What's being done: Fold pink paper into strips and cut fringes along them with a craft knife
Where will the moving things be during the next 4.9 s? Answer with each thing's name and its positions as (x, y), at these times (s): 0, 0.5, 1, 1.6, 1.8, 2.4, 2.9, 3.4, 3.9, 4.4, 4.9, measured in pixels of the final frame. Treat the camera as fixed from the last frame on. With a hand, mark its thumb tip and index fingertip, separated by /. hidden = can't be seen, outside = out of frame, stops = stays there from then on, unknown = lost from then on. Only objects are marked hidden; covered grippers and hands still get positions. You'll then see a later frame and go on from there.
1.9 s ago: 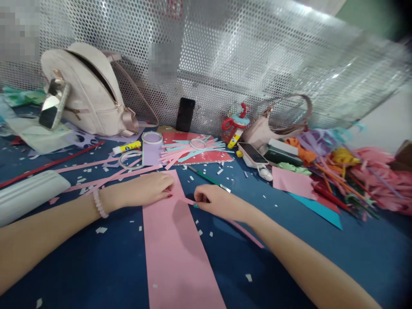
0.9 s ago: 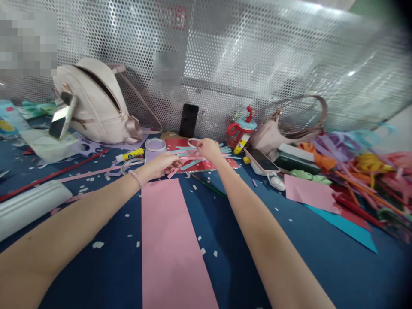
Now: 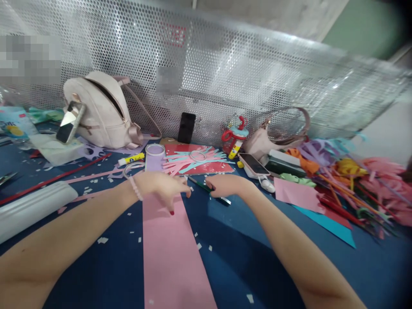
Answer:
long pink paper sheet: (173, 247) (165, 254) (166, 255) (166, 255) (167, 256) (158, 249) (210, 206) (213, 203) (212, 201) (207, 197) (209, 195)
green craft knife: (210, 191) (241, 198) (225, 185) stops
left hand: (170, 211)/(189, 200) (172, 200)/(178, 205) (158, 207)/(171, 195) (157, 203)/(171, 195) (157, 201)/(167, 197) (176, 175)/(179, 180) (192, 224)/(188, 211) (181, 225)/(177, 223) (182, 222)/(179, 226) (178, 215)/(182, 219) (175, 212)/(179, 216)
right hand: (214, 194)/(211, 192) (233, 190)/(232, 190) (206, 238)/(197, 234) (200, 246)/(195, 241) (194, 249)/(188, 239) (192, 206)/(180, 212) (237, 204)/(235, 214) (223, 215)/(226, 220) (215, 217)/(213, 224) (205, 213)/(206, 218) (192, 214)/(185, 220)

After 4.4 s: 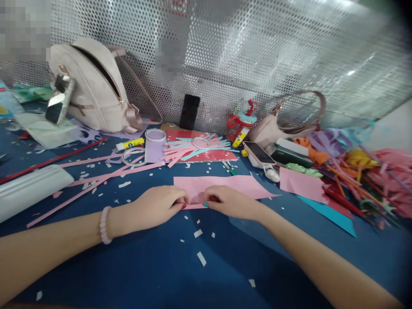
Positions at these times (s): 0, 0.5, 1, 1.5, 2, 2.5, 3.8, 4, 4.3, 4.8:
long pink paper sheet: (214, 185) (219, 184) (219, 184) (212, 183) (214, 183) (209, 189) (210, 192) (207, 192) (191, 195) (195, 197)
left hand: (180, 203)/(185, 207) (177, 200)/(182, 204) (180, 238)/(179, 214) (181, 239)/(177, 218) (174, 236)/(172, 222) (171, 229)/(168, 223) (178, 209)/(174, 211) (177, 204)/(176, 205) (170, 205)/(167, 212) (169, 210)/(160, 212)
right hand: (208, 202)/(210, 207) (195, 202)/(187, 208) (192, 202)/(196, 209) (190, 203)/(201, 204) (184, 205)/(200, 204) (197, 209)/(208, 201) (224, 208)/(232, 202) (217, 209)/(223, 206) (199, 214)/(199, 212) (215, 216)/(225, 206)

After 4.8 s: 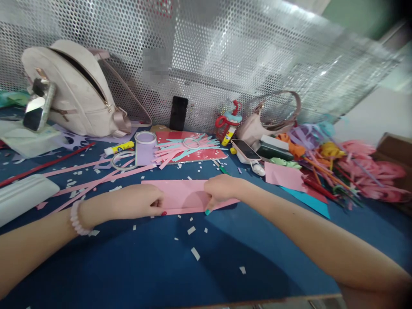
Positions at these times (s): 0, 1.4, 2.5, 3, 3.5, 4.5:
long pink paper sheet: (187, 196) (193, 201) (195, 199) (193, 199) (197, 201) (200, 203)
left hand: (162, 211)/(153, 213) (175, 226)/(180, 233) (183, 220)/(198, 222) stops
right hand: (207, 213)/(216, 202) (213, 222)/(209, 227) (212, 214)/(206, 219) (200, 217)/(206, 216) (208, 221)/(220, 213) (248, 218)/(262, 213)

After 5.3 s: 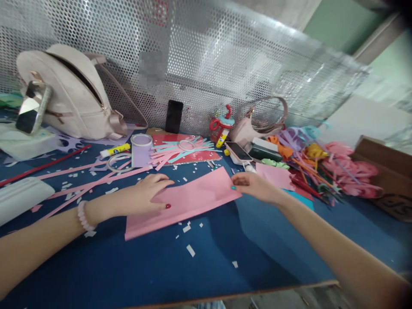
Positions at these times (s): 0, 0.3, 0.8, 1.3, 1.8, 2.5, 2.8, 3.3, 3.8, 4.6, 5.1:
long pink paper sheet: (185, 201) (190, 210) (174, 211) (176, 210) (176, 203) (175, 199) (175, 198) (175, 196) (175, 196) (176, 197) (177, 200)
green craft knife: (232, 172) (232, 172) (232, 172) (217, 204) (221, 265) (222, 265) (219, 259) (218, 263) (218, 261) (221, 259) (221, 264)
left hand: (167, 204)/(174, 184) (172, 214)/(188, 199) (173, 232)/(187, 207) (179, 224)/(181, 192) (186, 234)/(197, 208) (185, 255)/(201, 221) (186, 259)/(205, 227) (188, 266)/(208, 244) (189, 271)/(209, 244) (188, 271)/(210, 249) (187, 278)/(212, 256)
right hand: (233, 190)/(230, 186) (220, 158)/(212, 158) (204, 159)/(202, 149) (228, 212)/(214, 200) (249, 275)/(220, 260) (249, 285)/(223, 267) (246, 280)/(222, 260) (243, 291)/(219, 269) (236, 288)/(217, 266) (243, 287)/(221, 265) (246, 290)/(222, 269)

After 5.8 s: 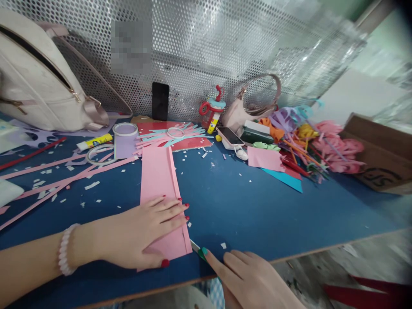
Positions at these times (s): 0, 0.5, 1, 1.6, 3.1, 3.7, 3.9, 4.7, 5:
long pink paper sheet: (162, 196) (162, 196) (162, 197) (161, 199) (159, 216) (159, 216) (159, 216) (158, 228) (159, 224)
green craft knife: (200, 252) (200, 247) (198, 239) (196, 229) (196, 247) (194, 229) (193, 224) (191, 211) (189, 209)
right hand: (227, 273)/(208, 256) (228, 268)/(206, 250) (221, 265)/(201, 243) (218, 251)/(198, 232) (219, 274)/(201, 253) (215, 251)/(196, 234) (213, 242)/(194, 225) (209, 227)/(193, 213) (208, 226)/(193, 211)

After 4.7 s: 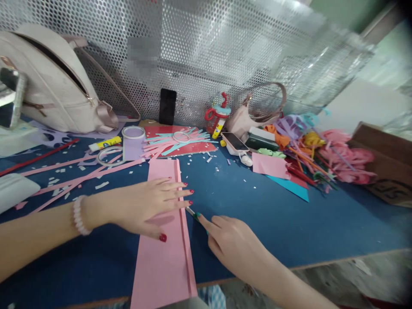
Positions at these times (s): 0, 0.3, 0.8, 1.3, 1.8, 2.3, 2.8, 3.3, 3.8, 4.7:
green craft knife: (196, 215) (194, 213) (191, 197) (192, 195) (190, 189) (190, 180) (191, 172) (200, 183) (199, 189) (187, 176)
thin pink paper strip: hidden hidden hidden hidden hidden hidden hidden (187, 222) (201, 211) (190, 227)
left hand: (166, 247)/(191, 208) (158, 235)/(186, 210) (161, 233)/(185, 210) (173, 195)/(186, 179) (167, 200)/(183, 185) (173, 185)/(182, 173) (170, 191)/(181, 170) (169, 188)/(180, 187) (173, 180)/(186, 177) (171, 188)/(181, 171)
right hand: (213, 232)/(197, 218) (212, 231)/(197, 216) (206, 208)/(193, 199) (205, 206)/(193, 197) (204, 199)/(193, 190) (200, 189)/(192, 183) (202, 181)/(194, 174) (210, 187)/(198, 181) (207, 191)/(192, 185) (198, 184)/(190, 178)

